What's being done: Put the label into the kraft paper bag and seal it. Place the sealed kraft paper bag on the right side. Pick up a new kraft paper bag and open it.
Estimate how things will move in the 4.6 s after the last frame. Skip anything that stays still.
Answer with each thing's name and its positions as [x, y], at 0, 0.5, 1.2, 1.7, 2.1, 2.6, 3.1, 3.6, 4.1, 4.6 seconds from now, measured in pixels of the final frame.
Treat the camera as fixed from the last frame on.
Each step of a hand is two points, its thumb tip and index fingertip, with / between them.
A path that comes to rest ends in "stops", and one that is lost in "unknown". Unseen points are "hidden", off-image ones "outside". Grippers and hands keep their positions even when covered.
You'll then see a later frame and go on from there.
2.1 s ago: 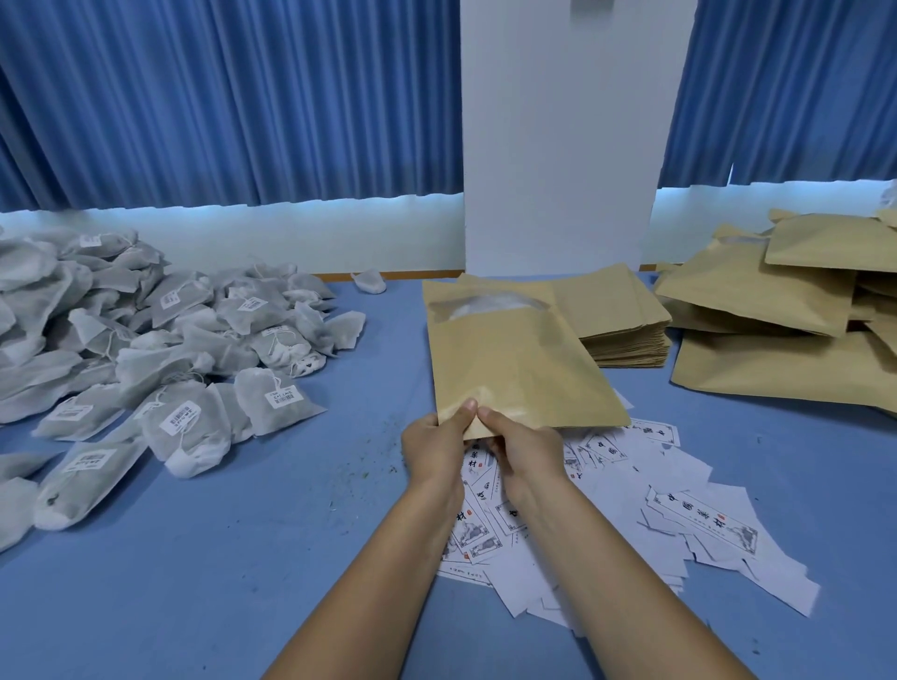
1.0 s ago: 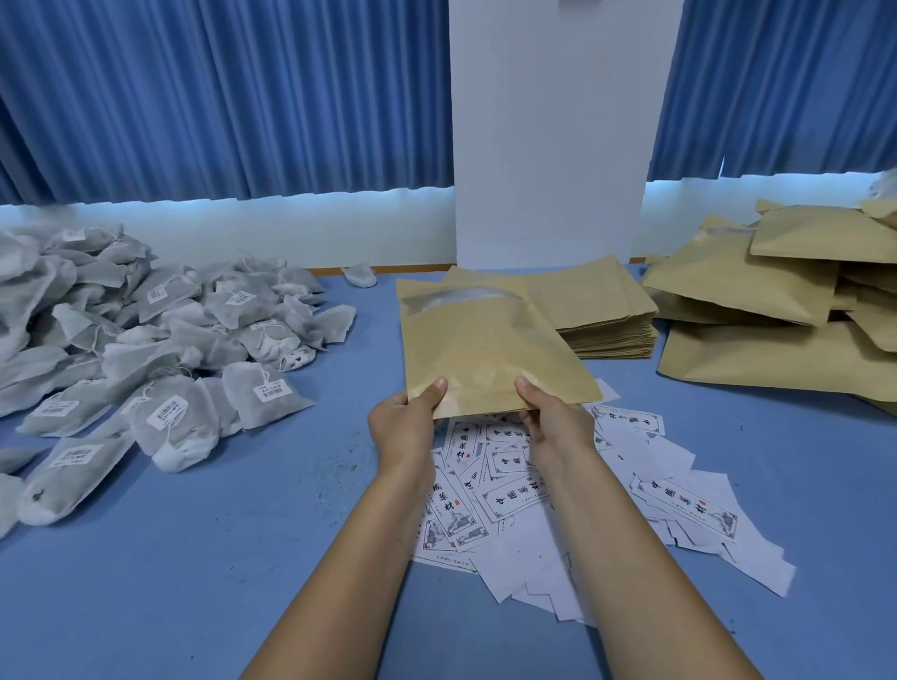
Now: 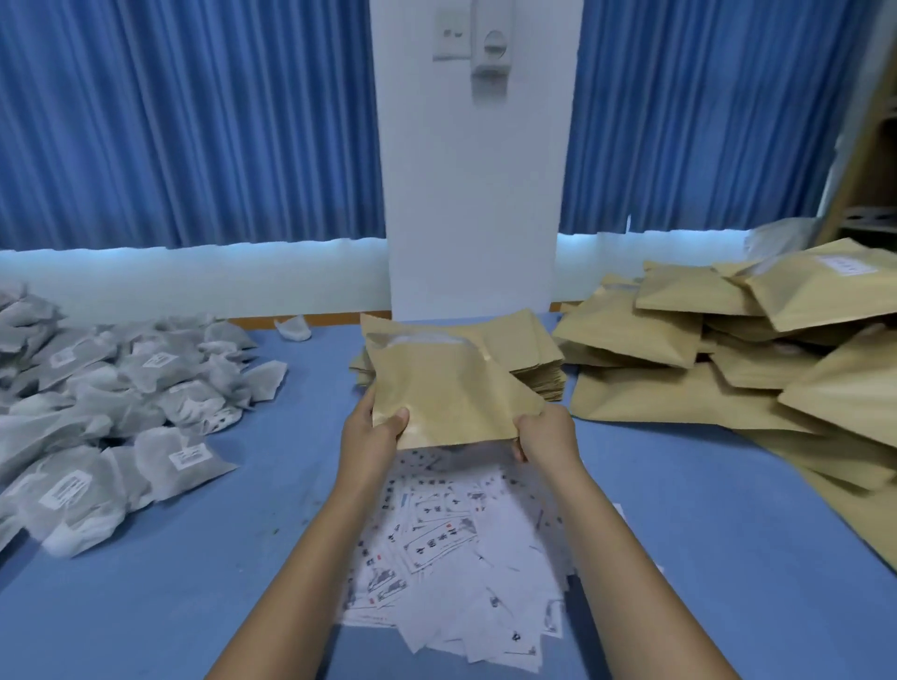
kraft paper bag with window: [442, 388] [691, 313] [869, 256] [869, 256] [869, 256] [869, 256] [869, 256] [869, 256] hidden hidden
kraft paper bag with window: [507, 339] [507, 339] [507, 339] [507, 339] [467, 349] [359, 370] [348, 381] [366, 397] [351, 392] [367, 391]
left hand: [402, 407]/[393, 374] [664, 355]/[660, 345] [696, 379]/[686, 349] [472, 401]/[471, 366] [451, 417]/[459, 412] [413, 435]/[411, 415] [388, 441]/[395, 428] [398, 448]/[404, 434] [364, 435]/[374, 426] [347, 447]/[386, 406]
right hand: [529, 425]/[524, 425] [805, 405]/[820, 407] [658, 355]/[646, 346] [517, 424]/[511, 420] [534, 387]/[511, 392] [399, 457]/[377, 420] [397, 438]/[376, 430] [408, 448]/[397, 440] [401, 448]/[400, 451] [446, 466]/[425, 458]

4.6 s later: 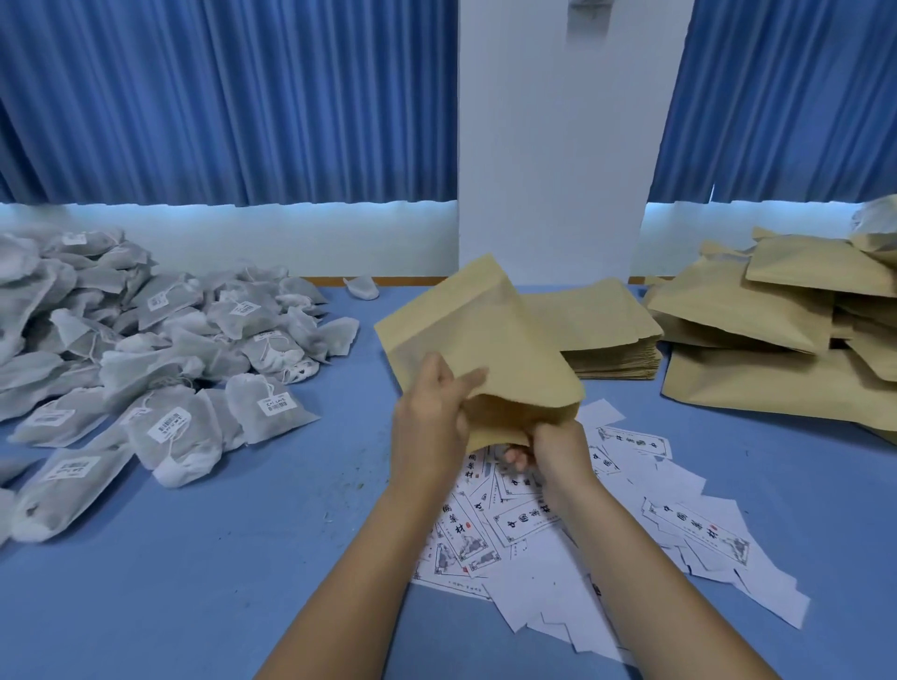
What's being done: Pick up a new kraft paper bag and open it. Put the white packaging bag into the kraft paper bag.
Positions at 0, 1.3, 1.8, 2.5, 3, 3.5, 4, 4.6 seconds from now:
kraft paper bag with window: [479, 351] [471, 350] [423, 353] [345, 358] [354, 371] [368, 357] [339, 362] [411, 354]
bunch of white sachets: [210, 423] [336, 490] [427, 406] [357, 388] [322, 378] [339, 370] hidden hidden
bunch of white sachets: [67, 488] [67, 488] [67, 488] [67, 488] [53, 491] [214, 452] [391, 388] [462, 371]
left hand: [437, 409]/[480, 370] [377, 478]/[379, 440] [457, 384]/[458, 390] [369, 364]/[358, 349] [164, 430]/[138, 404] [268, 455]/[253, 447] [423, 359]/[439, 331] [435, 339]/[434, 355]
right hand: [534, 438]/[512, 428] [487, 391]/[475, 386] unknown

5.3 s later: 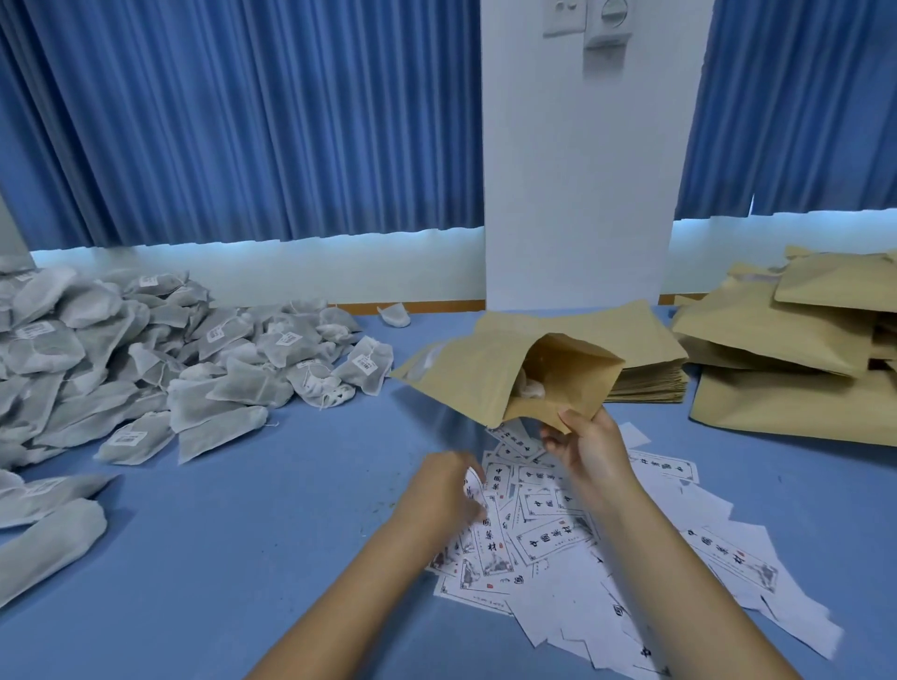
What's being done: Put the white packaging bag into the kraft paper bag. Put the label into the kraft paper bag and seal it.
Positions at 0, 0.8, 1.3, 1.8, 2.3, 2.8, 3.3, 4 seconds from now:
kraft paper bag with window: [507, 376] [467, 391] [471, 417] [515, 385] [497, 393] [501, 398] [507, 395] [533, 396]
left hand: [482, 509]/[479, 479] [524, 414]/[500, 394] [548, 478]/[545, 445] [502, 412]/[511, 411] [481, 436]/[472, 438] [493, 440]/[481, 441] [492, 442]/[491, 444] [495, 445]/[493, 448]
right hand: [558, 408]/[555, 394] [521, 424]/[513, 416] [535, 397]/[523, 428] [549, 402]/[541, 390] [552, 429]/[547, 440] [538, 435]/[547, 431] [524, 436]/[530, 427] [524, 447]/[533, 437]

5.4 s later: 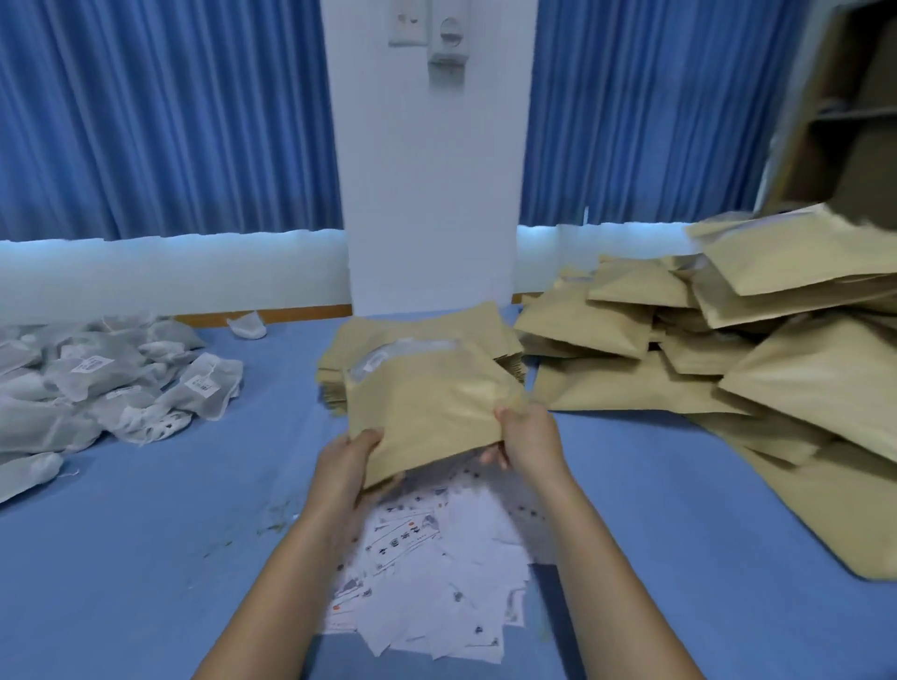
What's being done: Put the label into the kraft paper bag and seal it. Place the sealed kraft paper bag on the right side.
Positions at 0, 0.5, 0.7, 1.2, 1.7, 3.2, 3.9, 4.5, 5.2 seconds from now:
kraft paper bag with window: [796, 250] [796, 250] [796, 250] [796, 250] [795, 249] [747, 299] [739, 302] [749, 307] [741, 309]
kraft paper bag with window: [432, 404] [746, 255] outside outside outside stops
left hand: [378, 432]/[382, 431] [580, 309]/[580, 288] [685, 246]/[691, 242] [809, 270]/[806, 293] [761, 290]/[764, 291] [759, 338]/[752, 337] [751, 331]/[733, 331] [741, 338]/[739, 345] [754, 340]/[741, 337]
right hand: [503, 410]/[492, 431] [723, 309]/[720, 321] [842, 261]/[836, 274] outside outside [761, 335]/[785, 342] [771, 329]/[790, 331] [733, 339]/[746, 344] [771, 342]/[767, 343]

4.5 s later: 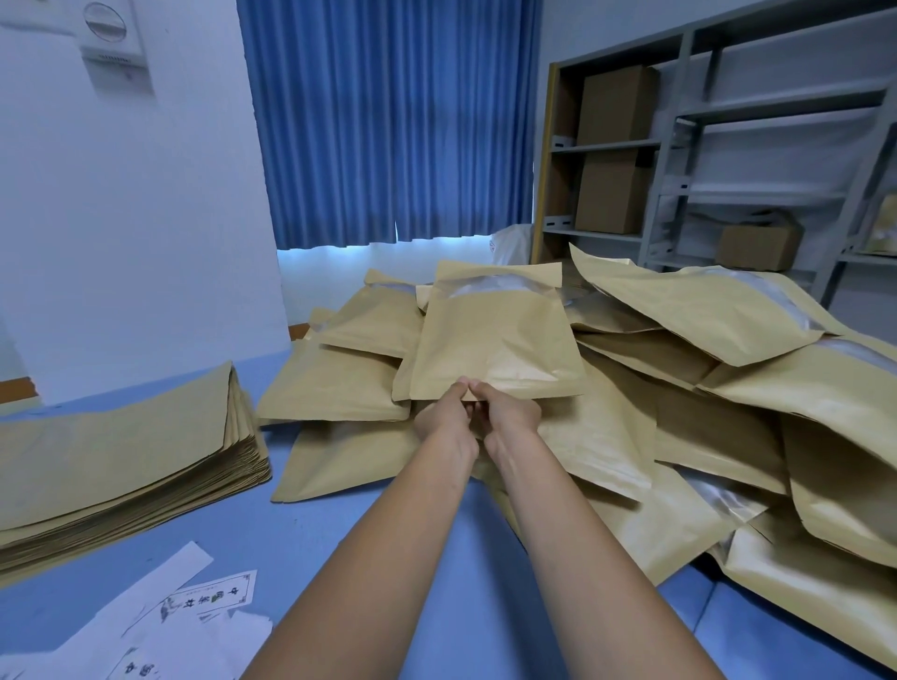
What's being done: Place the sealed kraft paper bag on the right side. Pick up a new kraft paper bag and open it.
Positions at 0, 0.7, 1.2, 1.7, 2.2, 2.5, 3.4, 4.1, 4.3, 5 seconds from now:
kraft paper bag with window: [496, 334] [493, 334] [516, 302] [516, 302] [516, 302] [516, 302] hidden hidden hidden hidden
kraft paper bag with window: [112, 449] [112, 449] [112, 449] [112, 449] [138, 450] [144, 458] outside outside outside [9, 449]
left hand: [471, 383]/[467, 393] [481, 384]/[469, 384] [483, 344]/[494, 357] [417, 421]/[440, 426] [133, 506]/[127, 461] outside/[42, 544] outside outside outside outside
right hand: [461, 388]/[472, 392] [493, 385]/[480, 396] [523, 353]/[525, 345] [425, 414]/[422, 406] [171, 557]/[153, 558] [172, 469]/[131, 491] outside outside outside outside

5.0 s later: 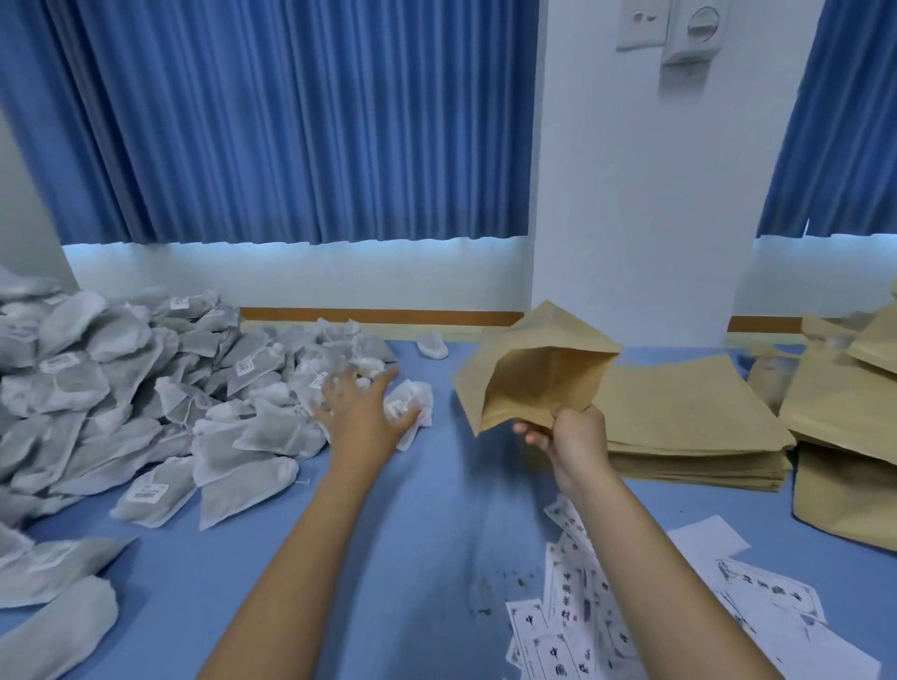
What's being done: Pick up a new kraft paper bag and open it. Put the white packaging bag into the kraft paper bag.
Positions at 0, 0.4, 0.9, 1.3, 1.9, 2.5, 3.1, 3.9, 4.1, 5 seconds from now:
kraft paper bag with window: [535, 370] [504, 366] [522, 394] [522, 399] [530, 396] [544, 389] [533, 424] [464, 402] [454, 393] [517, 360]
bunch of white sachets: [336, 407] [370, 442] [382, 471] [389, 467] [410, 480] [459, 529] [467, 571] hidden hidden [513, 354]
white sachet with tag: [411, 408] [411, 408] [411, 408] [411, 408] [411, 408] [411, 408] [411, 408] [411, 408] [411, 408] [434, 394]
left hand: [420, 402]/[399, 367] [385, 443]/[373, 419] [419, 494]/[416, 440] [419, 480]/[400, 441] [442, 510]/[419, 427] [486, 566]/[474, 523] [491, 618]/[482, 558] [489, 405]/[482, 398] [484, 401]/[478, 397] [449, 402]/[433, 389]
right hand: [559, 413]/[538, 400] [525, 404]/[513, 391] [536, 432]/[526, 415] [534, 435]/[521, 422] [534, 426]/[521, 416] [553, 417]/[538, 413] [541, 466]/[521, 475] [504, 451]/[497, 417] [496, 441]/[486, 406] [531, 388]/[524, 379]

